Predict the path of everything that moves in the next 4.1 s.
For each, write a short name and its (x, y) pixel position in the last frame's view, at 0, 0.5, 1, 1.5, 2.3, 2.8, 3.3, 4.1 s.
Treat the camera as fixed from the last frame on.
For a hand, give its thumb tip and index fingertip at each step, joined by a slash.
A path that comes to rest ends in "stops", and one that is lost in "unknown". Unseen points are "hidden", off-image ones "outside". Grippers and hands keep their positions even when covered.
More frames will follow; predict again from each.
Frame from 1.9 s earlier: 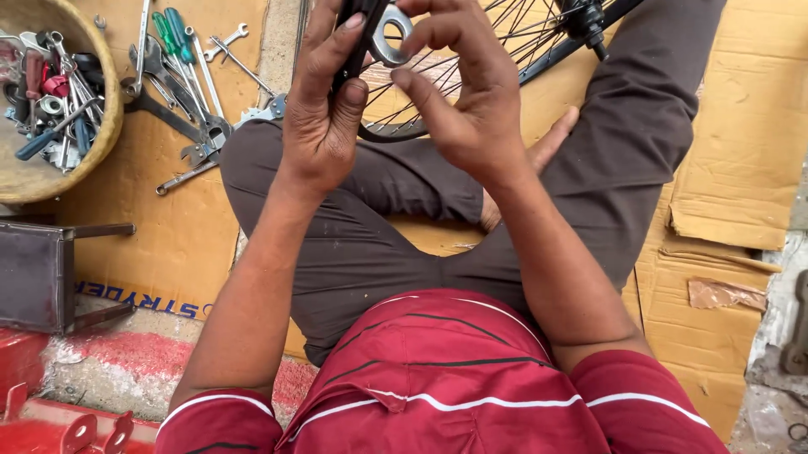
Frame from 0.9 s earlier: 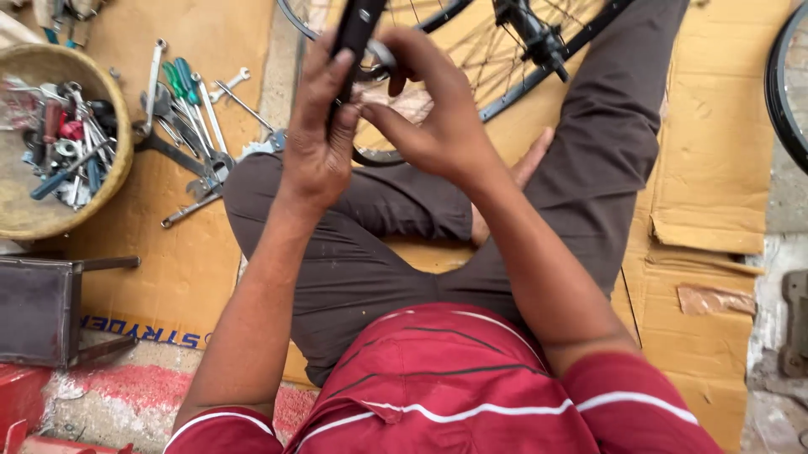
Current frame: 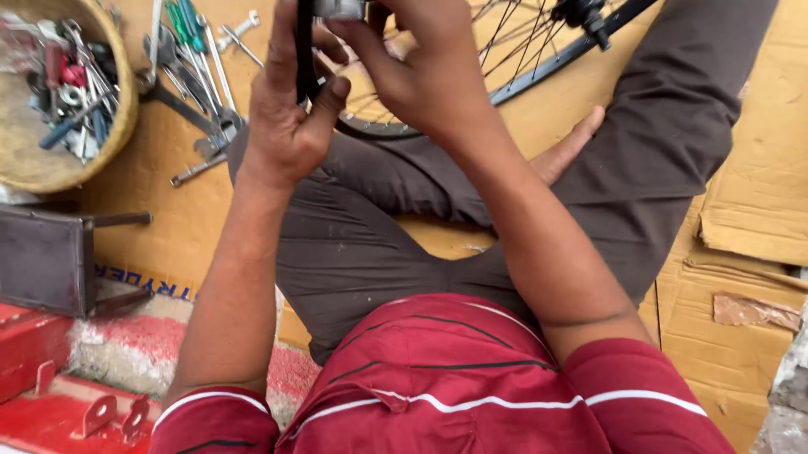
black spoked bicycle wheel: (571, 8) (571, 17) (570, 13) outside outside outside outside outside
round silver spoke wrench: (338, 8) (328, 17) (327, 14) (458, 5) (470, 1) (377, 5) (385, 9) (384, 18)
left hand: (344, 78)/outside (343, 72)/(278, 8) (330, 77)/outside (404, 103)/outside (392, 81)/(369, 19) (342, 61)/outside (346, 54)/(331, 6) (349, 71)/outside
right hand: (337, 20)/(343, 2) (320, 26)/(322, 9) (332, 27)/(339, 3) (443, 2)/outside (464, 13)/outside (370, 8)/outside (379, 14)/outside (374, 5)/outside

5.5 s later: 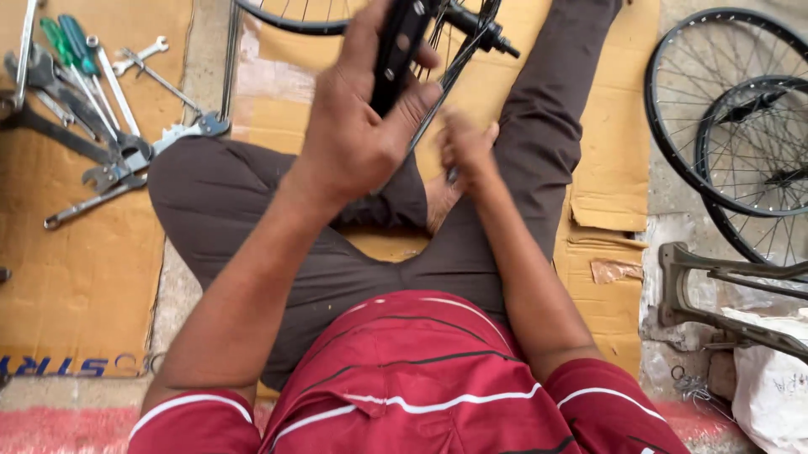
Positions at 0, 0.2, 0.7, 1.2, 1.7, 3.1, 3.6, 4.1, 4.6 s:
black spoked bicycle wheel: (465, 23) (453, 22) (550, 58) (551, 86) outside outside outside outside outside
round silver spoke wrench: (452, 174) (440, 184) (529, 182) (499, 158) (321, 94) hidden hidden hidden outside
black spoked bicycle wheel: (303, 6) (303, 6) outside outside stops
left hand: (435, 85)/outside (460, 98)/outside (301, 34)/(294, 45) outside (335, 145)/(372, 98) outside/(123, 9) (24, 9)/(28, 16) (70, 36)/(72, 45) outside
right hand: (449, 110)/(441, 130) (462, 102)/(443, 97) (554, 115)/(517, 119) (517, 109)/(505, 101) (313, 38)/(295, 23) outside outside outside/(354, 12) outside

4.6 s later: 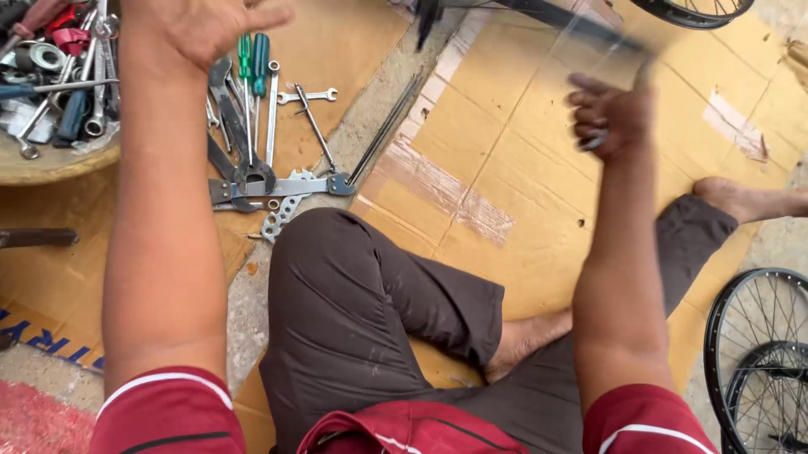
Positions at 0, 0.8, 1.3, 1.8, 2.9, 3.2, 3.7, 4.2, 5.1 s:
black spoked bicycle wheel: (436, 13) (493, 24) (667, 301) outside outside outside outside outside outside
round silver spoke wrench: (592, 140) hidden hidden (619, 378) outside (796, 441) (776, 408) (766, 423) (728, 394)
left hand: outside (299, 63)/(275, 35) (712, 370)/outside (806, 451)/outside (696, 453)/outside (635, 420)/outside outside outside outside
right hand: (656, 60)/(578, 80) (593, 122)/(570, 140) outside (654, 356)/(653, 353) (766, 433)/outside (745, 452)/(786, 441) (717, 418)/(798, 408) (776, 437)/(774, 389) outside/(793, 435)

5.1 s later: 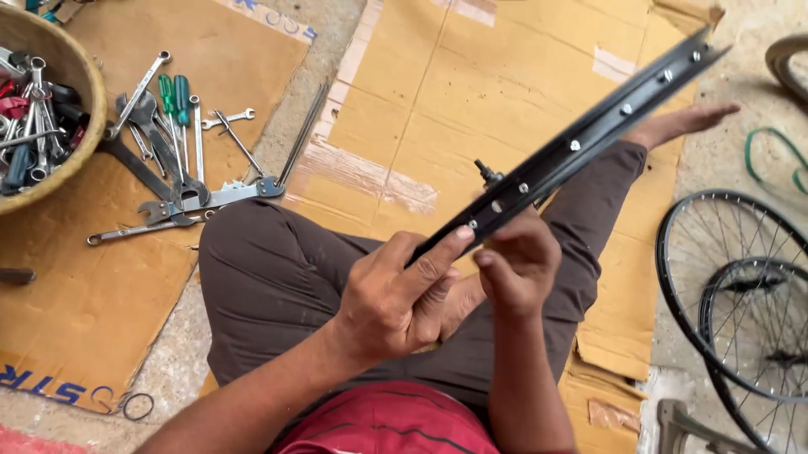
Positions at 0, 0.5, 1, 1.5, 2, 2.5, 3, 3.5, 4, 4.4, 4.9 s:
black spoked bicycle wheel: (511, 195) (546, 207) (569, 213) (524, 181) (517, 181) (507, 173) (509, 177) (551, 202) (568, 224) (551, 222) (564, 228)
round silver spoke wrench: (482, 216) (479, 216) (469, 195) (514, 215) (510, 225) (506, 233) (504, 238) (492, 220) (480, 202) (462, 200) (463, 204)
left hand: (451, 270)/(462, 229) (458, 241)/(471, 212) (443, 220)/(451, 189) (490, 277)/(473, 217) (480, 284)/(490, 242) (486, 282)/(499, 241) (491, 281)/(504, 237) (476, 264)/(494, 222) (433, 230)/(487, 196) (410, 237)/(444, 203) (414, 231)/(456, 195)
right hand: (470, 241)/(493, 209) (449, 198)/(460, 171) (458, 201)/(485, 164) (510, 259)/(523, 221) (515, 262)/(501, 231) (480, 239)/(489, 227) (505, 255)/(530, 222) (482, 233)/(508, 217) (492, 207)/(472, 188) (450, 213)/(468, 185) (456, 213)/(465, 197)

